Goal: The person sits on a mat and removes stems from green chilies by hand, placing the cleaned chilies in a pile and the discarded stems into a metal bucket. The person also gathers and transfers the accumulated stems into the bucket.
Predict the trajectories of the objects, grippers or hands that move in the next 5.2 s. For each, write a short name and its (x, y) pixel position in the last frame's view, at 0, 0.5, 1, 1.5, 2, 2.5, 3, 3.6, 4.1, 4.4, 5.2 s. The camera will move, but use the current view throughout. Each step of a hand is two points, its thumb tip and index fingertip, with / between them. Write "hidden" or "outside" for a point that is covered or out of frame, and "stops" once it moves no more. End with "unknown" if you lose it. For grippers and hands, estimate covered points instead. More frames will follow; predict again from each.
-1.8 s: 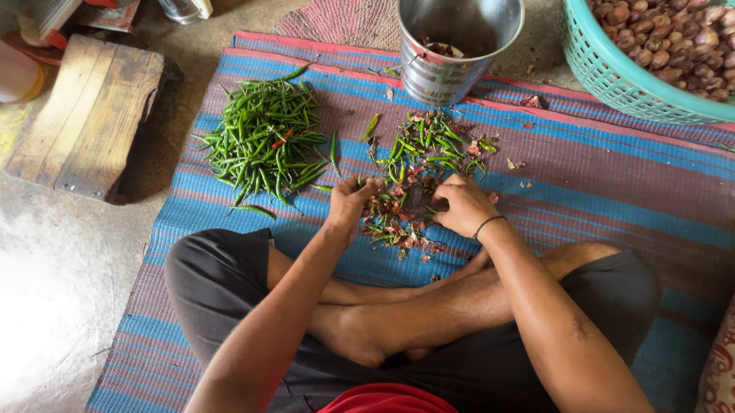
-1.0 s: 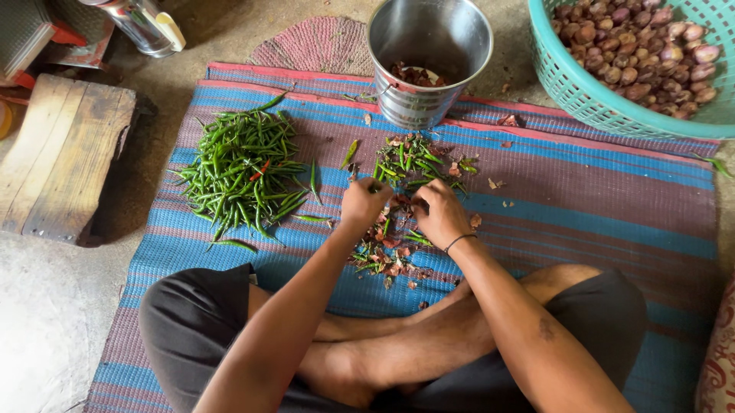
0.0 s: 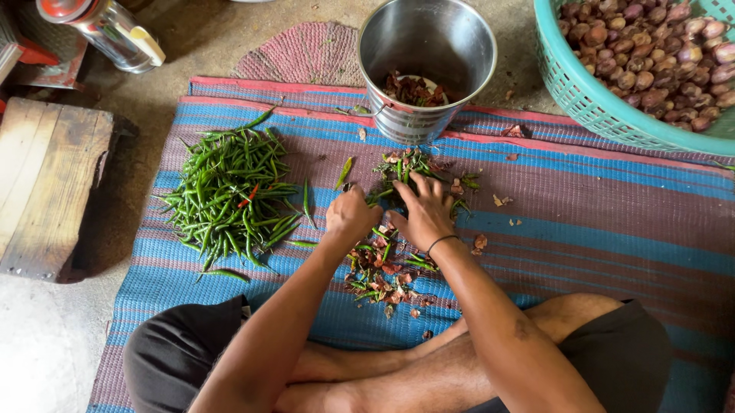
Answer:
handful of green chilies: (370, 202) (350, 222) (360, 199) (385, 174) (374, 199) (357, 239) (371, 213) (362, 215) (402, 160) (393, 164) (383, 208)
left hand: (375, 209)/(362, 206) (360, 204)/(363, 225) (371, 189)/(372, 195) (399, 162)/(401, 154) (380, 209)/(376, 207) (362, 234)/(366, 236) (393, 210)/(389, 217) (373, 206)/(379, 203) (405, 160)/(402, 154) (409, 167)/(405, 165) (367, 181)/(389, 193)
right hand: (391, 216)/(398, 184) (396, 195)/(396, 191) (391, 194)/(389, 187) (443, 164)/(444, 163) (414, 199)/(414, 181) (421, 199)/(420, 180) (407, 192)/(418, 190) (458, 160)/(459, 162) (465, 155)/(458, 161) (450, 156)/(445, 160) (400, 185)/(397, 186)

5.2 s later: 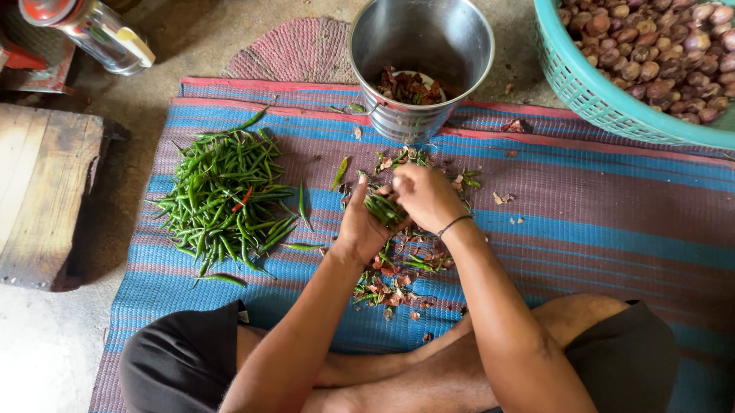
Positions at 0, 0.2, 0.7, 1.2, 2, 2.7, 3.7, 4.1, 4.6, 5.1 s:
handful of green chilies: (382, 208) (375, 213) (364, 213) (352, 214) (340, 231) (204, 194) hidden hidden hidden hidden
left hand: (365, 180)/(388, 192) (382, 184)/(382, 192) (396, 171)/(391, 177) (359, 197)/(366, 198) (341, 209)/(347, 211) (222, 181)/(198, 162) (319, 269)/(323, 253) (321, 276)/(332, 251) (360, 332)/(366, 320) (353, 297)/(364, 283)
right hand: (399, 184)/(396, 185) (439, 158)/(431, 155) (441, 161)/(436, 159) (410, 187)/(408, 184) (359, 225)/(363, 221) (381, 207)/(385, 200) (375, 247)/(379, 242) (414, 217)/(417, 214) (380, 328)/(391, 323) (423, 262)/(427, 254)

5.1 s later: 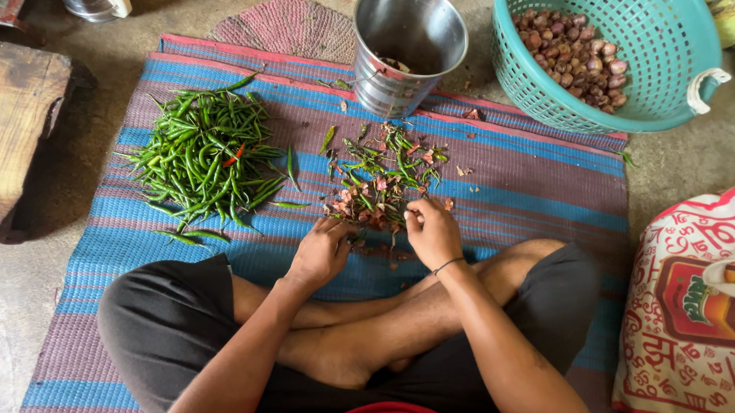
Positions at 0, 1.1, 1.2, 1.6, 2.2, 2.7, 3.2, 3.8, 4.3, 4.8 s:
single green chili: hidden (374, 164) (364, 170) (346, 183) (343, 184) (255, 162) hidden hidden hidden hidden
small green chili: hidden hidden hidden hidden hidden hidden (399, 176) (392, 178) (340, 201) (331, 204)
left hand: (344, 242)/(354, 230) (339, 205)/(343, 198) (343, 201)/(344, 194) (344, 201)/(344, 196) (340, 198)/(341, 195) (267, 173)/(264, 165) (279, 184)/(280, 176) (295, 187)/(295, 181) (334, 202)/(337, 198) (321, 193)/(325, 189)
right hand: (407, 213)/(410, 208) (383, 157)/(377, 145) (372, 164)/(365, 151) (353, 181)/(346, 169) (347, 173)/(345, 175) (425, 154)/(423, 153) (403, 188)/(405, 184) (393, 188)/(398, 186) (342, 214)/(344, 218) (343, 203)/(342, 212)

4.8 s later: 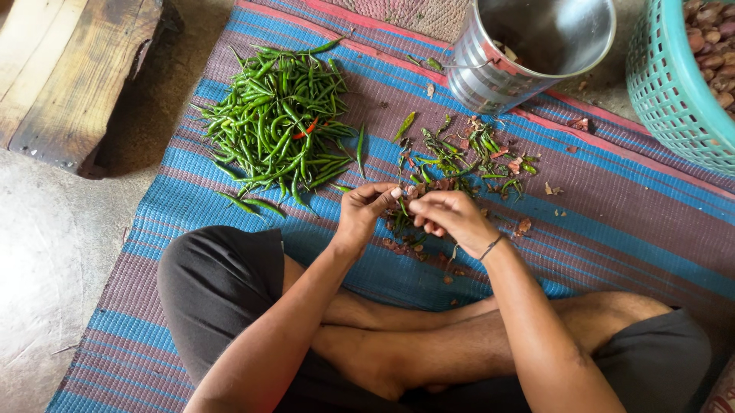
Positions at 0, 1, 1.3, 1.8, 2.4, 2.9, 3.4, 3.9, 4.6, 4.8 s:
pile of chili stems and peel scraps: (446, 184) (446, 184) (446, 184) (455, 200) (463, 183) stops
left hand: (396, 193)/(400, 188) (351, 177)/(333, 152) (410, 262)/(374, 221) (443, 259)/(426, 217) (420, 269)/(406, 263) (375, 234)/(373, 222) (384, 231)/(384, 218) (378, 221)/(379, 218) (447, 226)/(454, 226) (433, 207)/(454, 204)
right hand: (417, 207)/(413, 215) (506, 172)/(511, 167) (510, 199)/(538, 200) (479, 225)/(487, 202) (444, 279)/(464, 268) (424, 266)/(423, 264) (427, 251)/(423, 244) (409, 263)/(409, 234) (431, 242)/(426, 215) (479, 220)/(464, 188)

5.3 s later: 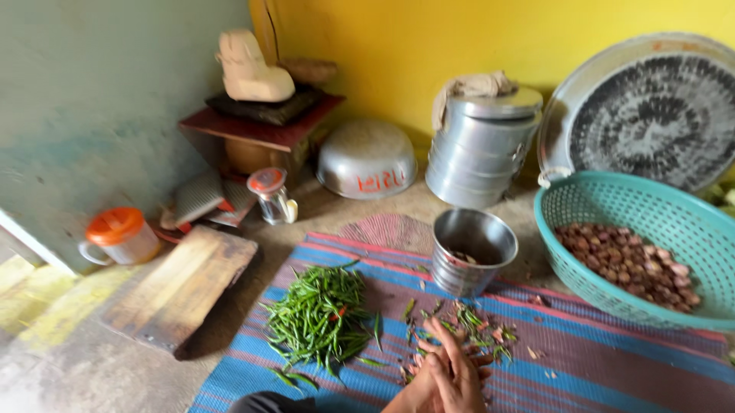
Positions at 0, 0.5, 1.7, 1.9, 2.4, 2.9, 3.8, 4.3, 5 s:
left hand: (444, 334)/(465, 344) (454, 335)/(458, 339) (424, 316)/(415, 306) (415, 278)/(405, 264) (428, 302)/(426, 290) (417, 273)/(418, 268) (410, 284)/(405, 277) (407, 277)/(410, 270) (423, 296)/(424, 290)
right hand: (434, 353)/(436, 320) (456, 320)/(434, 324) (521, 331)/(544, 324) (506, 324)/(531, 319) (473, 323)/(474, 317) (479, 322)/(483, 313) (485, 324)/(491, 316) (506, 312)/(525, 299) (500, 295)/(502, 298)

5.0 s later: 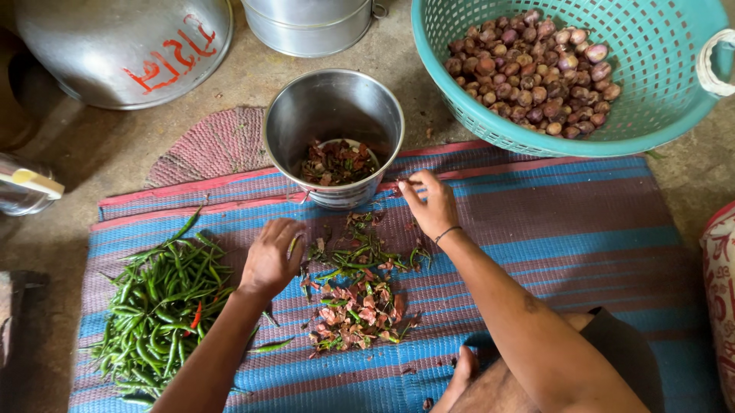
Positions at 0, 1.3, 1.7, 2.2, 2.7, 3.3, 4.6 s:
pile of chili stems and peel scraps: (362, 287) (348, 306) (350, 305) (348, 322) (347, 307) (348, 301) (339, 159)
left hand: (304, 239)/(304, 227) (316, 355)/(285, 335) (316, 349)/(294, 331) (338, 374)/(301, 340) (339, 335)/(314, 304) (355, 337)/(315, 270) (309, 110)/(280, 65)
right hand: (400, 188)/(404, 185) (374, 272)/(360, 256) (439, 270)/(447, 243) (374, 361)/(397, 302) (359, 327)/(365, 272) (367, 349)/(364, 260) (368, 133)/(355, 83)

